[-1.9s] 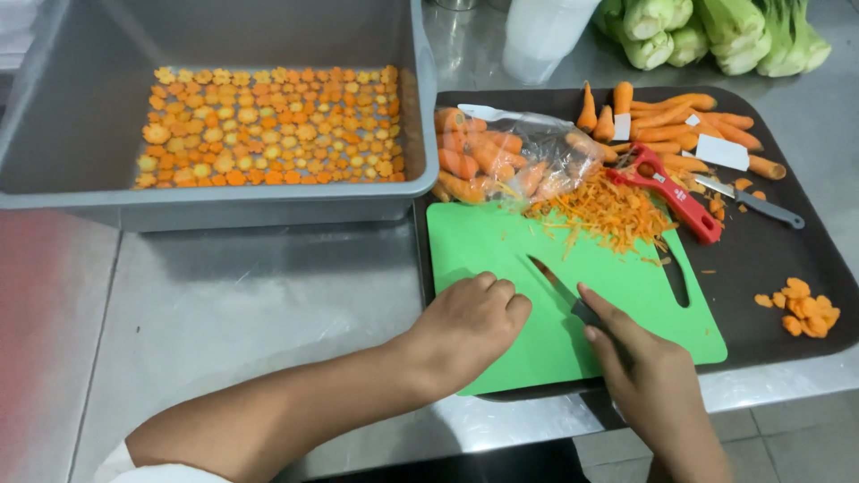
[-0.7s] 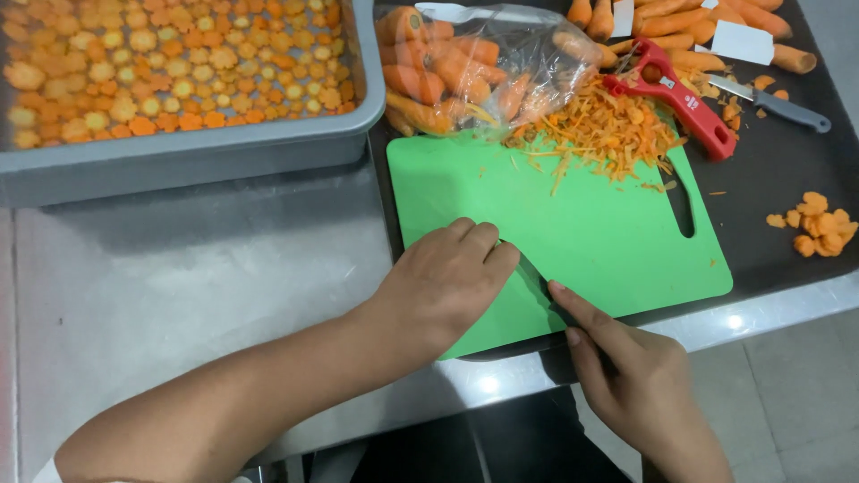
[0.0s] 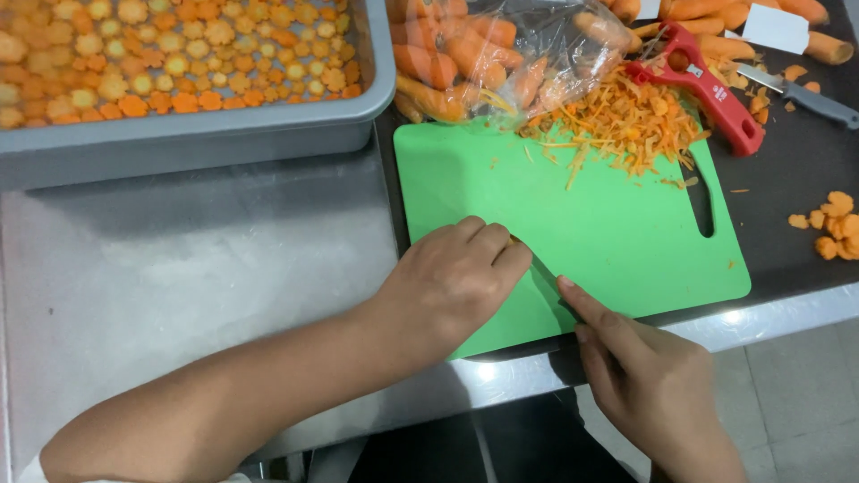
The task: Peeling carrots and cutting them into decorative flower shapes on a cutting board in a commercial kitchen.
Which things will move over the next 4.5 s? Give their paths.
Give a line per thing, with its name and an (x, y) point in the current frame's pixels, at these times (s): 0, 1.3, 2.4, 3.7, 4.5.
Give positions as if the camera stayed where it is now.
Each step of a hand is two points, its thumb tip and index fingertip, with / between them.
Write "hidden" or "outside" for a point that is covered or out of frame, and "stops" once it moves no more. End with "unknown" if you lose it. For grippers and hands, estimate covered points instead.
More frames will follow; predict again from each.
right hand: (593, 328)/(568, 287) (591, 340)/(572, 296) (590, 343)/(576, 296) (585, 345)/(569, 297) (559, 329)/(543, 283)

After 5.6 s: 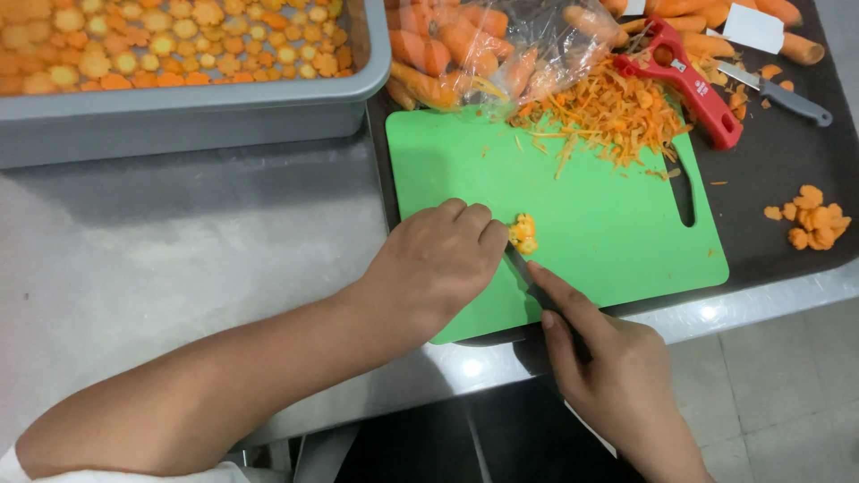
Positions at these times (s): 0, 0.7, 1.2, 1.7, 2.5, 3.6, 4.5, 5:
grey-handled paring knife: (540, 293) (540, 296) (529, 296) (535, 303) (567, 284) (581, 211) (594, 198) (594, 198)
left hand: (454, 248)/(475, 258) (443, 245)/(465, 257) (447, 250)/(468, 256) (429, 250)/(452, 260) (424, 248)/(449, 255) (463, 232)/(455, 233) (486, 198)/(504, 153) (481, 184)/(480, 182)
right hand: (552, 320)/(537, 271) (557, 326)/(542, 280) (544, 321)/(529, 273) (559, 335)/(541, 289) (584, 313)/(575, 262) (595, 236)/(607, 197) (602, 95)/(593, 76) (477, 266)/(496, 267)

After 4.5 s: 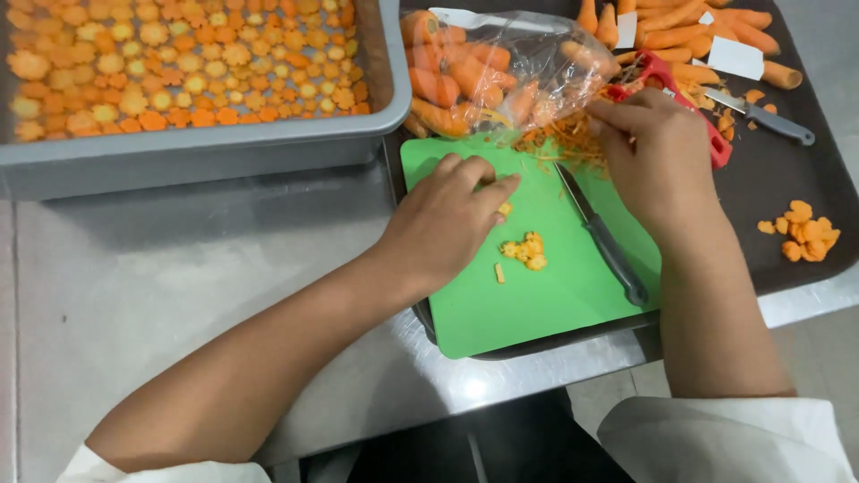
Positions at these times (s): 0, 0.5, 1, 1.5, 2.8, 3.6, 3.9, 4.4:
bunch of flower-shaped carrot slices: (526, 250) (526, 250) (526, 250) (527, 254) (534, 247) (548, 239) (634, 134) (632, 129)
left hand: (496, 216)/(512, 173) (493, 203)/(492, 201) (511, 234)/(512, 228) (510, 257)/(513, 254) (521, 248)/(523, 240) (525, 248)/(525, 238) (528, 240)/(526, 230) (514, 211)/(528, 215)
right hand: (600, 120)/(592, 103) (492, 278)/(509, 279) (574, 212)/(566, 195) (528, 263)/(540, 248) (548, 247)/(530, 240) (556, 238)/(549, 235) (622, 131)/(622, 136) (613, 131)/(614, 136)

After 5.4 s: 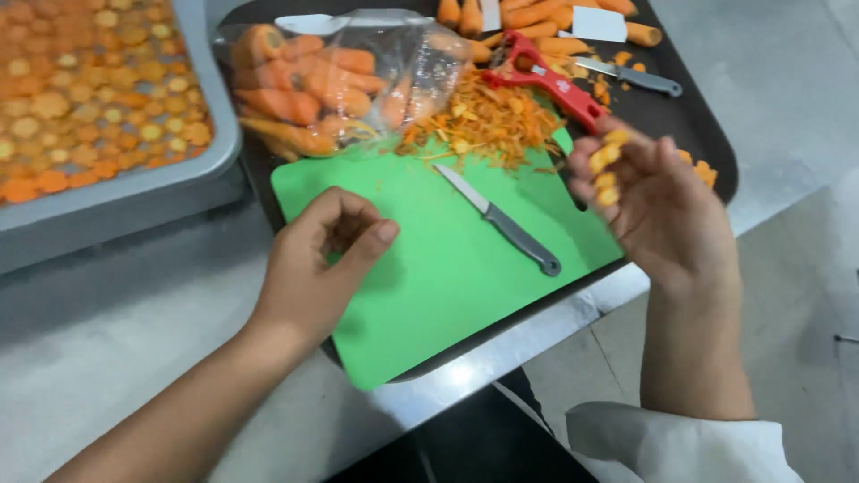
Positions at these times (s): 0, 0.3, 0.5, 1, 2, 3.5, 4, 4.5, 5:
red vegetable peeler: (552, 83) (552, 83) (552, 83) (552, 83) (552, 83) (552, 83) (552, 73) (660, 19) (598, 37)
bunch of flower-shaped carrot slices: (605, 166) (753, 161) (751, 158) hidden hidden hidden hidden hidden hidden
left hand: (388, 226)/(376, 231) (393, 228)/(386, 236) (389, 233)/(382, 242) (401, 236)/(394, 247) (405, 241)/(395, 255) (439, 303)/(428, 191) (411, 269)/(397, 206) (413, 255)/(383, 196) (408, 264)/(380, 205)
right hand: (665, 144)/(598, 131) (795, 158)/(769, 138) (791, 155)/(768, 134) (633, 120)/(620, 109) (584, 100)/(573, 86) (573, 100)/(567, 91) (554, 96)/(564, 70) (646, 40)/(670, 15) (588, 75)/(610, 63)

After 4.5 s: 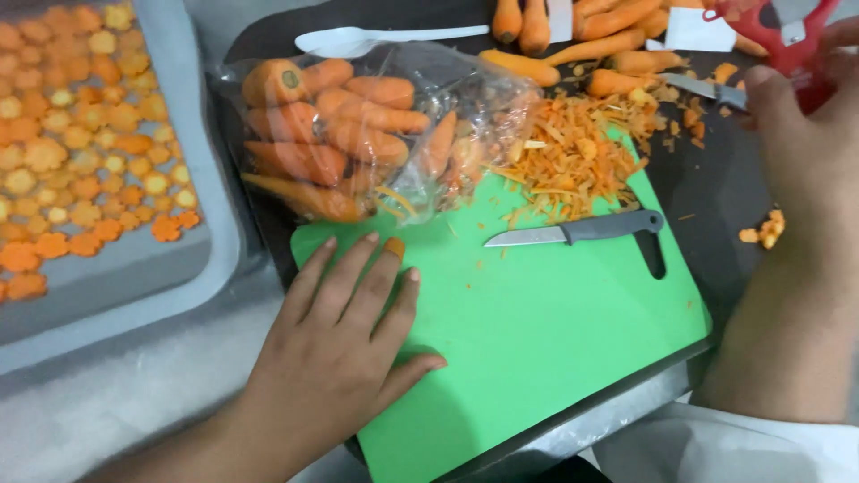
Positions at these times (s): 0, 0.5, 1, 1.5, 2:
red vegetable peeler: (795, 47) (707, 74) (632, 159) stops
short whole carrot: (617, 83) (617, 83) (617, 83) (609, 94) (764, 12)
right hand: (763, 67)/(808, 40) (680, 116)/(713, 103) (793, 37)/(746, 32) (611, 123)/(597, 74) (740, 28)/outside

